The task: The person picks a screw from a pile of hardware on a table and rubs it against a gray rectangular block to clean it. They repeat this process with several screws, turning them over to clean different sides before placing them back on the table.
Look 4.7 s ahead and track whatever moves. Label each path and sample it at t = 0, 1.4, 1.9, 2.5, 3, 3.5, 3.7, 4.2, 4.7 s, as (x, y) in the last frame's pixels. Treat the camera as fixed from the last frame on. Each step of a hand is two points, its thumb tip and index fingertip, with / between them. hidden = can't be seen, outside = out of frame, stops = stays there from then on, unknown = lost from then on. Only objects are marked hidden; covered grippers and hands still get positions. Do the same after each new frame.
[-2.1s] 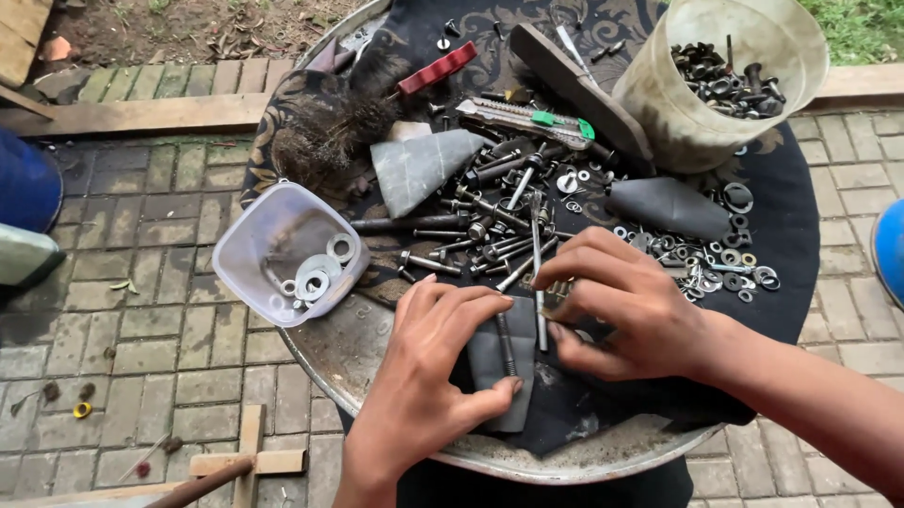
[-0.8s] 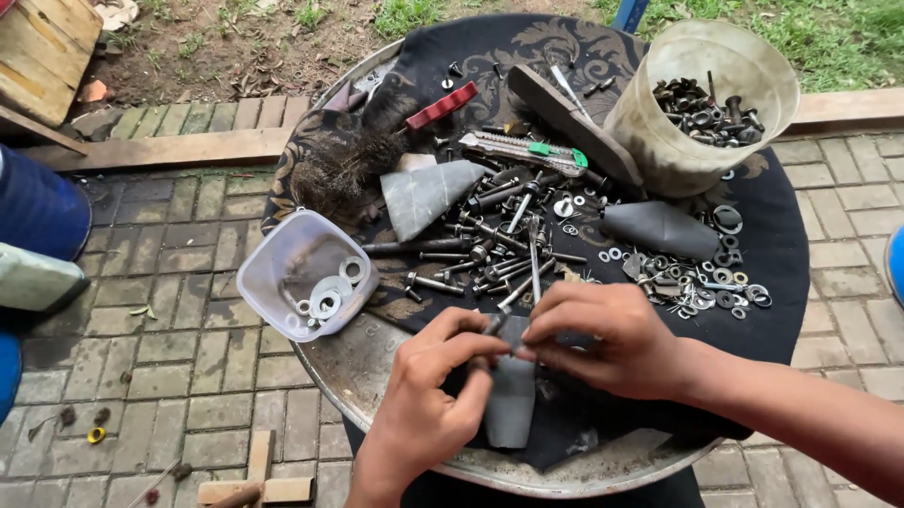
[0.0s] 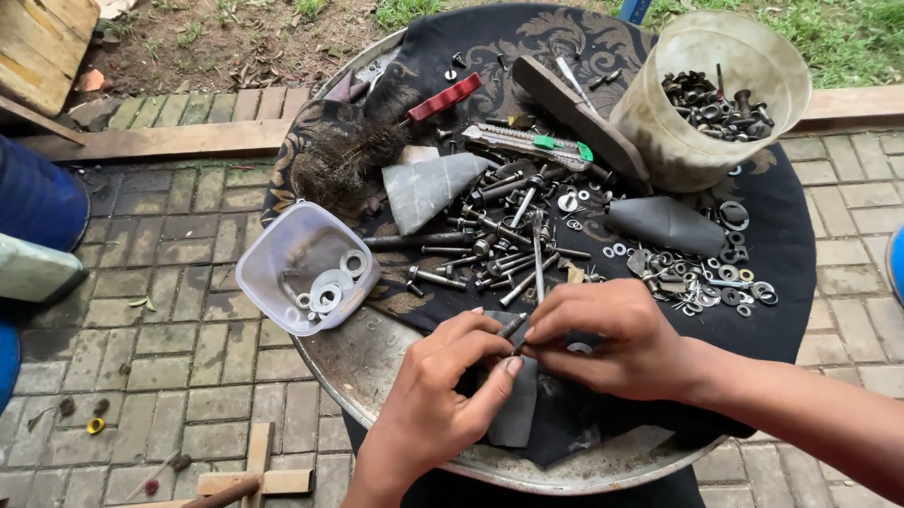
dark threaded stud bolt: (507, 332) (510, 335) (498, 327) (504, 343) (505, 341) (513, 337) (503, 323) (495, 338) (498, 355)
left hand: (514, 371)/(506, 357) (506, 373)/(506, 360) (511, 381)/(507, 357) (505, 389)/(507, 375) (503, 387)/(503, 370) (510, 385)/(512, 366) (496, 376)/(519, 338) (514, 376)/(504, 298) (511, 399)/(513, 303)
right hand: (543, 360)/(539, 347) (533, 381)/(519, 353) (542, 366)/(522, 354) (542, 379)/(520, 370) (541, 386)/(521, 368) (536, 384)/(519, 372) (544, 364)/(529, 342) (540, 355)/(532, 349) (525, 341)/(513, 334)

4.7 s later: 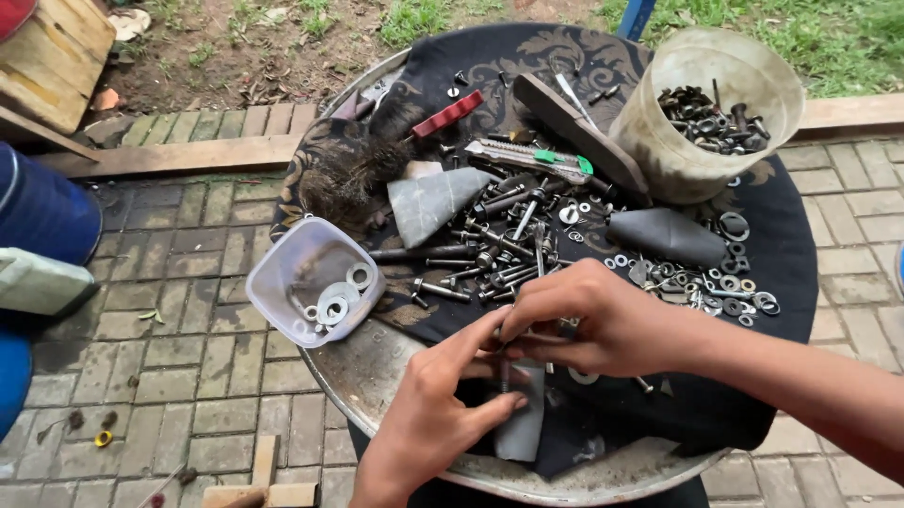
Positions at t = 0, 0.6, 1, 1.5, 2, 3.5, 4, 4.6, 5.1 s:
left hand: (514, 408)/(516, 312) (515, 410)/(510, 317) (513, 411)/(509, 318) (514, 406)/(510, 315) (511, 407)/(514, 319) (501, 386)/(503, 312) (508, 398)/(505, 312) stops
right hand: (527, 350)/(515, 344) (521, 373)/(509, 370) (526, 370)/(510, 364) (522, 382)/(516, 374) (522, 390)/(516, 383) (516, 363)/(513, 355) (524, 352)/(514, 342) (520, 363)/(513, 361) (527, 362)/(516, 358)

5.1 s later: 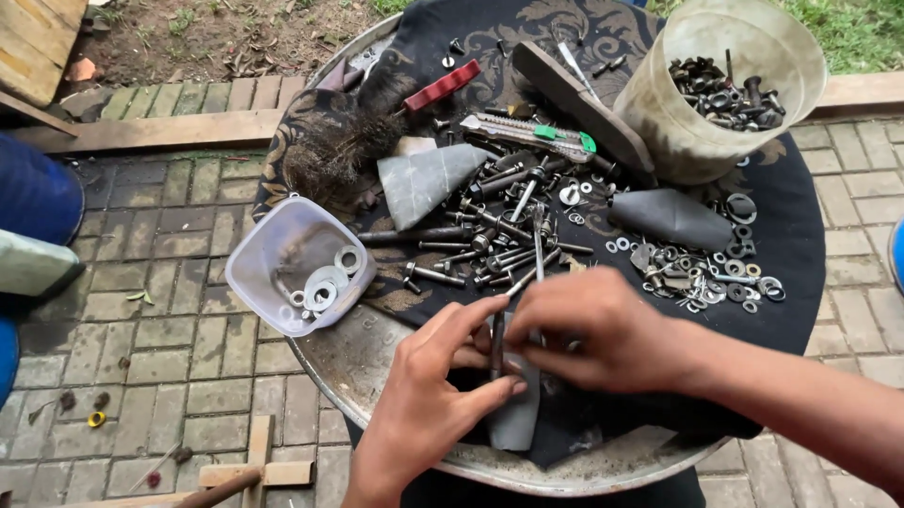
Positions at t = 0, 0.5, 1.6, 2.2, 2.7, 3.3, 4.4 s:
right hand: (529, 351)/(519, 347) (520, 354)/(513, 351) (530, 345)/(516, 335) (524, 365)/(515, 363) (523, 365)/(516, 360) (526, 355)/(520, 347) (510, 366)/(534, 362)

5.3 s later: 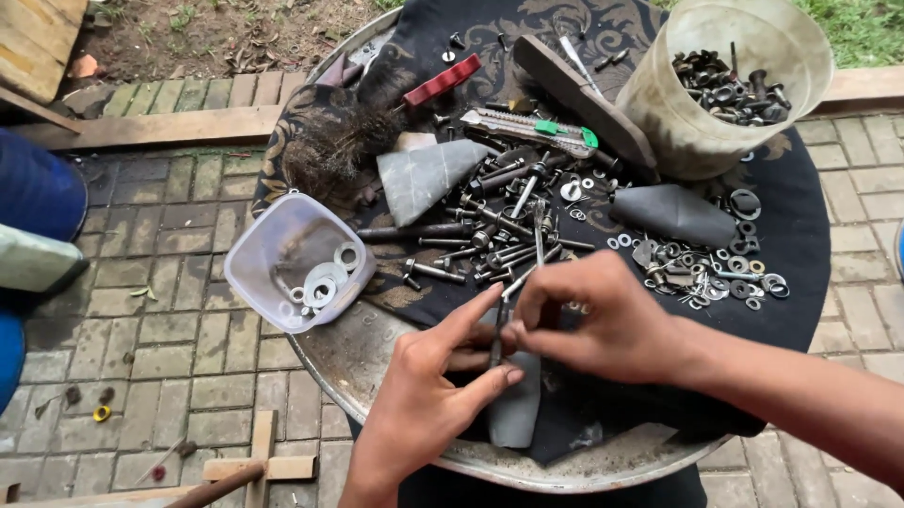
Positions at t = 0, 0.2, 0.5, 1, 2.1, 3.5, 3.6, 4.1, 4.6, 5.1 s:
dark threaded stud bolt: (499, 333) (499, 327) (499, 326) (498, 331) (500, 332) (485, 327) (485, 329) (496, 327) (491, 333) (503, 351)
small thin metal scraping piece: hidden hidden hidden hidden hidden (507, 374) (507, 375) (506, 368) (503, 371) (506, 325)
left hand: (512, 381)/(505, 293) (510, 376)/(503, 290) (504, 372)/(508, 289) (501, 367)/(515, 295) (504, 382)/(504, 302) (485, 347)/(484, 291) (485, 350)/(476, 287) (530, 404)/(499, 280) (510, 394)/(496, 289) (523, 404)/(506, 297)
right hand: (515, 336)/(534, 336) (515, 333)/(534, 332) (520, 335)/(534, 328) (520, 335)/(538, 324) (511, 352)/(528, 352) (522, 377)/(519, 373) (523, 378)/(517, 378) (520, 373)/(520, 370) (520, 378)/(517, 371) (523, 343)/(520, 323)

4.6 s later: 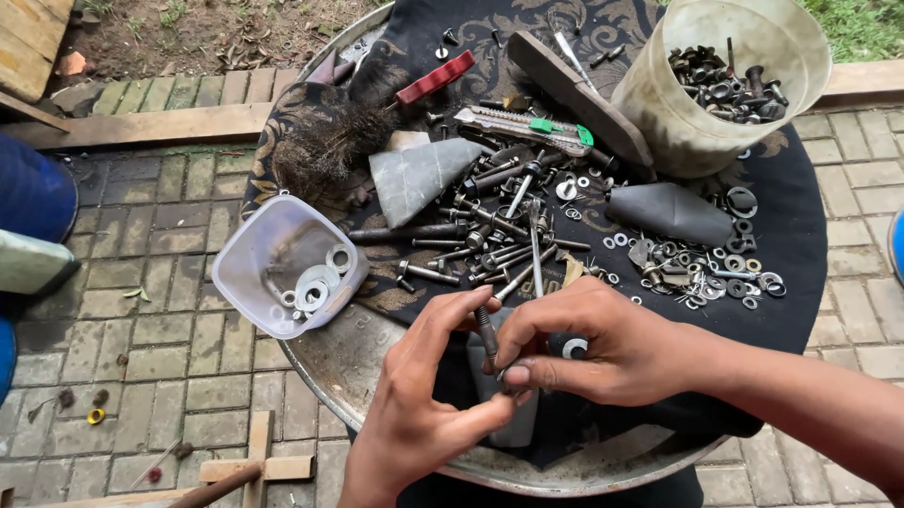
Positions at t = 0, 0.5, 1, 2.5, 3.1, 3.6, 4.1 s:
dark threaded stud bolt: (487, 336) (500, 354) (499, 353) (491, 356) (491, 347) stops
small thin metal scraping piece: (500, 375) (503, 328) (505, 349) hidden hidden hidden hidden
left hand: (507, 398)/(492, 292) (520, 408)/(503, 300) (516, 408)/(499, 299) (512, 402)/(491, 302) (492, 392)/(497, 300) stops
right hand: (517, 382)/(514, 376) (520, 346)/(517, 326) (527, 351)/(524, 345) (527, 354)/(529, 350) (516, 366)/(520, 360) (511, 369)/(510, 356) (516, 371)/(511, 358)

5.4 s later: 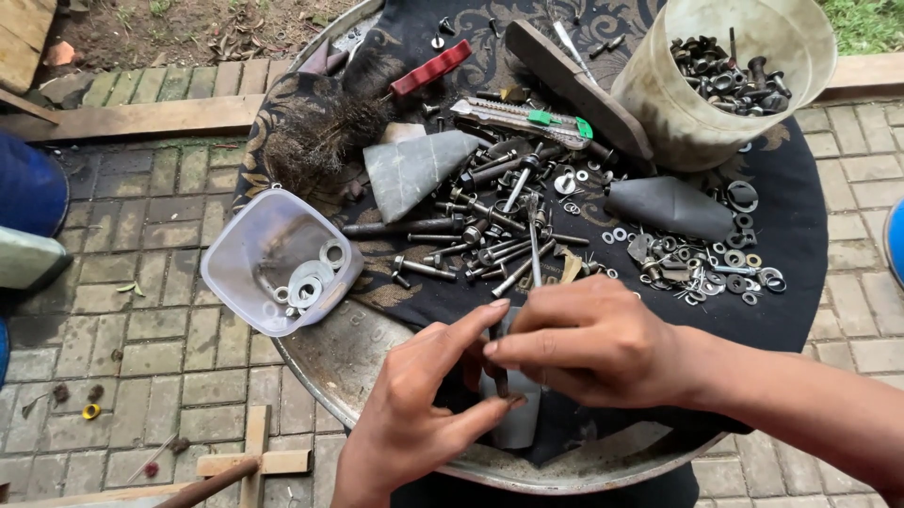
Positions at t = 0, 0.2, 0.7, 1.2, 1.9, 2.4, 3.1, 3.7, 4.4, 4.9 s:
dark threaded stud bolt: (499, 361) (498, 362) (499, 362) (504, 375) (508, 375) (508, 378) (511, 387) (513, 390) (510, 383) (509, 382)
left hand: (506, 408)/(506, 309) (507, 411)/(507, 309) (507, 413)/(507, 313) (513, 426)/(519, 328) (526, 426)/(516, 328) (529, 432)/(521, 323) (533, 452)/(520, 336) (535, 457)/(519, 337) (536, 451)/(516, 322) (536, 448)/(516, 324)
right hand: (522, 357)/(495, 356) (521, 355)/(497, 358) (522, 361)/(522, 357) (518, 382)/(527, 379) (534, 349)/(534, 351) (527, 358)/(533, 344) (534, 387)/(526, 331) (534, 363)/(529, 328) (536, 352)/(524, 339) (541, 358)/(526, 344)

